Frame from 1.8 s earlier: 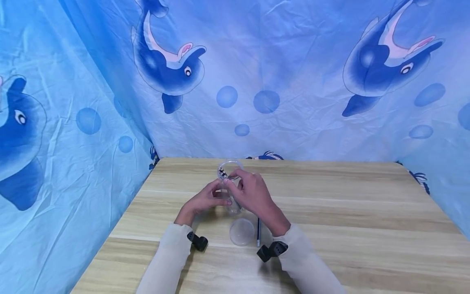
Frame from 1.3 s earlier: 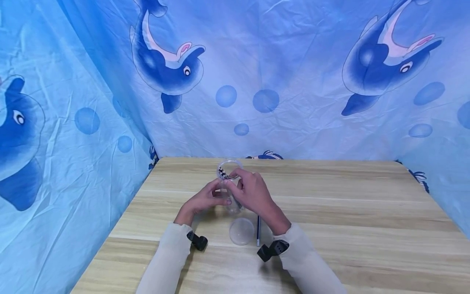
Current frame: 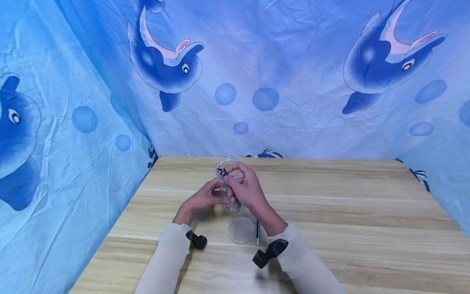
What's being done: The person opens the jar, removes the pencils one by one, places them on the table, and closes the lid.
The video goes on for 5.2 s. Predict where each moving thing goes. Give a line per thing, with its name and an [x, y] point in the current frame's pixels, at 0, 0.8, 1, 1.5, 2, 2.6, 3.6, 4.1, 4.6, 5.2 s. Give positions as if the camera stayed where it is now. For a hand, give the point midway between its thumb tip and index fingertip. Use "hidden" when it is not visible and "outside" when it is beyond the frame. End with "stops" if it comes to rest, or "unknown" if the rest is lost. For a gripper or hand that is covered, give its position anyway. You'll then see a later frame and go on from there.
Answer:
dark blue pencil: hidden [229, 176] [231, 175] [234, 173] [236, 171] [239, 168] [261, 157] [273, 153] [269, 170] [267, 192]
right hand: [220, 176] [221, 173] [223, 170] [230, 164] [238, 158] [253, 149] [282, 144] [297, 138] [277, 142] [262, 165]

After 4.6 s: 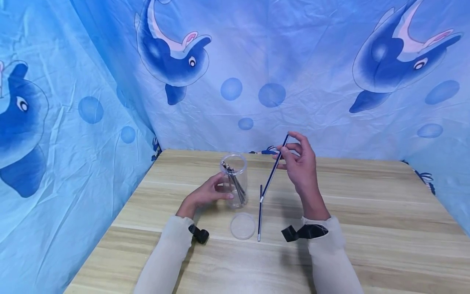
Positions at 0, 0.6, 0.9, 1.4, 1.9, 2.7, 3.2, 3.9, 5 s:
dark blue pencil: [275, 167] [271, 189] [270, 201] [268, 206] [268, 210] [272, 214] [271, 214] [271, 214] [272, 228]
right hand: [283, 139] [267, 162] [266, 172] [267, 181] [265, 186] [267, 191] [267, 190] [268, 185] [231, 168]

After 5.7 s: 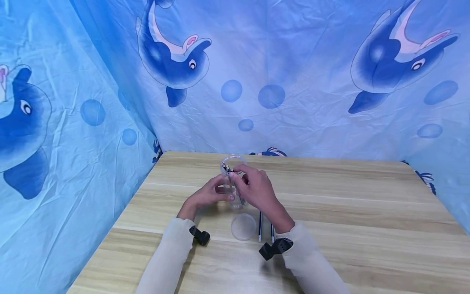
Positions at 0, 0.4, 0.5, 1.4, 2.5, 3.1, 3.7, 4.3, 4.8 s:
dark blue pencil: hidden [234, 186] [234, 186] [236, 177] [243, 164] [249, 161] [259, 158] [273, 153] [271, 165]
right hand: [226, 175] [226, 175] [226, 175] [232, 164] [249, 151] [266, 143] [281, 143] [299, 139] [283, 136]

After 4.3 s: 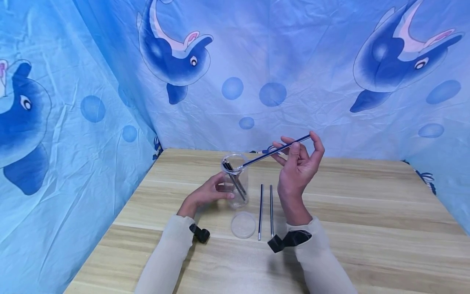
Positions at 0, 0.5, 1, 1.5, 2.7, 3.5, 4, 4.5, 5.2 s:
dark blue pencil: [274, 152] [273, 163] [274, 186] [279, 200] [281, 210] [282, 212] [281, 213] [281, 214] [282, 195]
right hand: [301, 138] [284, 135] [269, 156] [273, 171] [277, 186] [277, 189] [276, 190] [277, 186] [269, 167]

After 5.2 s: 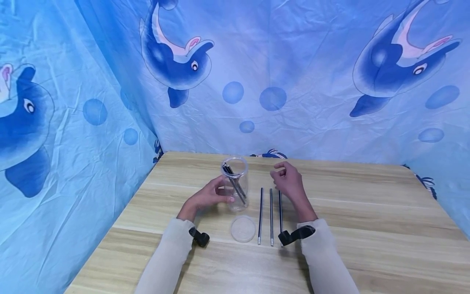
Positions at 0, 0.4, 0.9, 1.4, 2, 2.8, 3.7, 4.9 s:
right hand: [269, 170] [262, 163] [252, 160] [232, 164] [217, 170] [229, 172] [230, 175] [225, 175]

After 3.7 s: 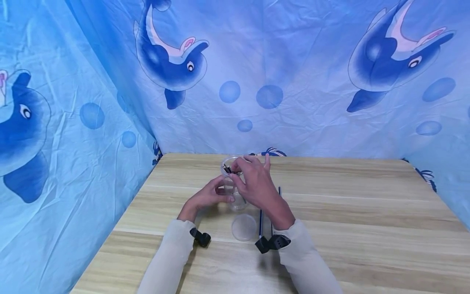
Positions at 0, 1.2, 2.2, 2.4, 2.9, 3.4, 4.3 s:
dark blue pencil: hidden hidden hidden hidden [231, 183] [233, 178] [234, 173]
right hand: [228, 174] [222, 174] [224, 175] [224, 173] [225, 171] [225, 172] [229, 157]

